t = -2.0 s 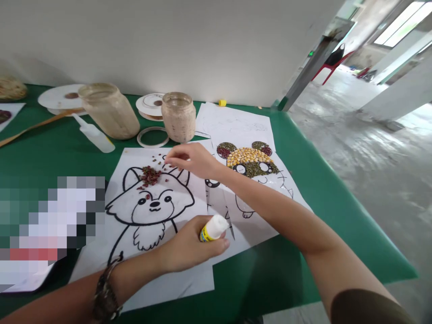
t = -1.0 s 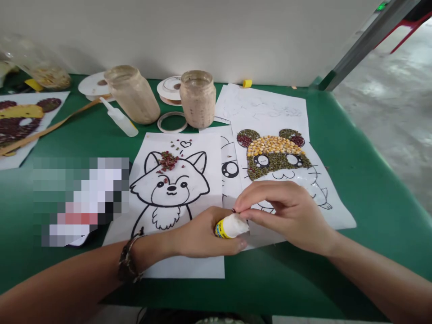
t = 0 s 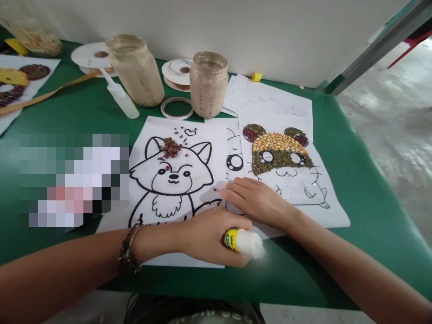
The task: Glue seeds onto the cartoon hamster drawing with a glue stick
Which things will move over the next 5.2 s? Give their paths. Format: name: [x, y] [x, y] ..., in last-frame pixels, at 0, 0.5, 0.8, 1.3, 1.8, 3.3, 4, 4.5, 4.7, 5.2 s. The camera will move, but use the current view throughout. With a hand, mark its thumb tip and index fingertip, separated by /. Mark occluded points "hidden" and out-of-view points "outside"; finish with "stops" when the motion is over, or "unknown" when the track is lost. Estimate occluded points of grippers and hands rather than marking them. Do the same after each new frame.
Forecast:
yellow and white glue stick: [242, 242] [238, 221] [236, 219] [231, 215] [230, 212] [231, 213] [233, 214] [233, 215] [233, 215] [238, 232]
small dark seed: [248, 200] [248, 199] [246, 207] hidden hidden [273, 170] hidden hidden hidden hidden
left hand: [245, 262]/[235, 248] [251, 238]/[236, 235] [252, 237]/[237, 235] [248, 231]/[235, 230] [244, 230]/[235, 229] [244, 228]/[233, 230] [245, 230]/[235, 231] [245, 232]/[233, 232] [245, 232]/[234, 232] [249, 253]/[237, 249]
right hand: [229, 197]/[226, 199] [251, 196]/[251, 196] [253, 213]/[249, 219] [252, 207]/[234, 210] [250, 210]/[236, 210] [277, 171]/[273, 172] [273, 172]/[269, 176] [278, 176]/[272, 180] [288, 174]/[286, 176] [316, 159]/[322, 183]

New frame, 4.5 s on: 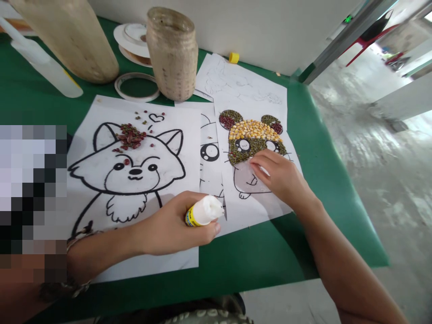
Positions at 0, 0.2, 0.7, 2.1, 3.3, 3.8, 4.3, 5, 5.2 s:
yellow and white glue stick: [203, 212] [203, 212] [208, 231] [170, 160] [192, 185] [179, 169] [188, 184] [179, 172] [179, 172]
small dark seed: hidden hidden hidden hidden hidden [167, 78] [176, 107] [191, 154] [190, 155]
left hand: [216, 229]/[202, 232] [216, 228]/[203, 232] [221, 252]/[206, 251] [192, 168]/[174, 169] [184, 188]/[193, 180] [181, 177]/[186, 181] [196, 189]/[198, 189] [183, 177]/[181, 184] [181, 179]/[187, 181]
right hand: [253, 165]/[248, 169] [263, 161]/[261, 164] [289, 144]/[294, 169] [177, 216]/[176, 225] [140, 120]/[138, 124] [155, 84]/[157, 95] [198, 166]/[171, 169] [199, 162]/[181, 152] [198, 161]/[183, 160]

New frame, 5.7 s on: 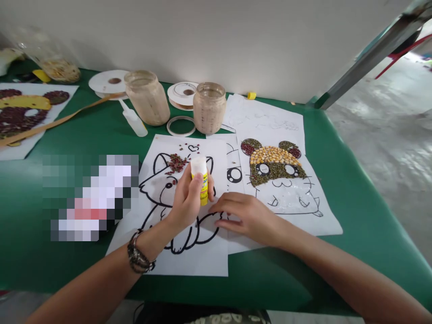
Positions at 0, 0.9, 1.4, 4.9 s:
yellow and white glue stick: [200, 178] [200, 183] [222, 192] [144, 285]
left hand: [203, 170]/[209, 179] [206, 174]/[207, 181] [231, 198]/[227, 199] [198, 285]/[193, 274]
right hand: [215, 221]/[209, 215] [192, 239]/[191, 240] [248, 181]/[245, 182] [324, 264]/[320, 271]

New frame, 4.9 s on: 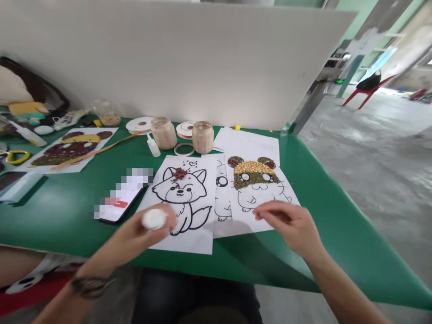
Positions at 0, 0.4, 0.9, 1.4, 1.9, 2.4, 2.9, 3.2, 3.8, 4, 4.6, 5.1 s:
yellow and white glue stick: [155, 220] [218, 194] [221, 206] [219, 202] stops
small dark seed: hidden [227, 186] [226, 196] [224, 193] [224, 192] [224, 193] [223, 193] [223, 194] [239, 186] [245, 179] [249, 182] [248, 183]
left hand: [185, 224]/[183, 225] [225, 203]/[221, 205] [227, 214]/[223, 215] [225, 210]/[221, 212] [224, 206]/[219, 209] stops
right hand: [259, 211]/[256, 214] [232, 183]/[234, 183] [228, 196]/[226, 198] [230, 200]/[222, 195] [228, 197]/[222, 193] [229, 198]/[222, 194] [228, 199]/[222, 195] [230, 198]/[223, 197] [239, 187]/[238, 185] [247, 181]/[247, 179] [250, 184]/[249, 184] [250, 184]/[247, 185]

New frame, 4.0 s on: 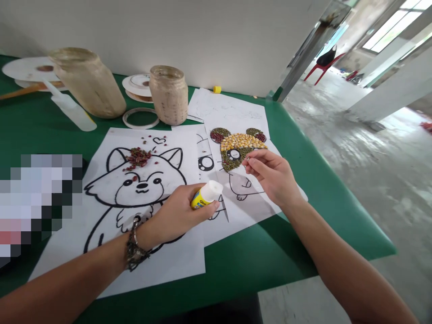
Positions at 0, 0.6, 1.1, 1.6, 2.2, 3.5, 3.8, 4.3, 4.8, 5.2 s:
right hand: [248, 162]/[248, 160] [245, 165]/[244, 164] [244, 165]/[241, 166] [246, 166]/[245, 169] [247, 166]/[245, 169] [245, 164]/[243, 168] [247, 165]/[245, 172] [254, 166]/[248, 166] [246, 171]/[243, 174] [238, 174]/[232, 176]

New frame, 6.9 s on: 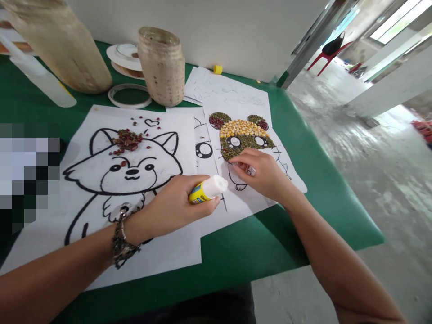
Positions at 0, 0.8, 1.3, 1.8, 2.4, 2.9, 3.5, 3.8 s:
right hand: [235, 168]/[229, 165] [258, 155]/[263, 158] [266, 147]/[259, 150] [268, 144]/[263, 156] [271, 143]/[268, 166] [278, 135]/[272, 167] [264, 145]/[237, 153] [237, 162]/[245, 171]

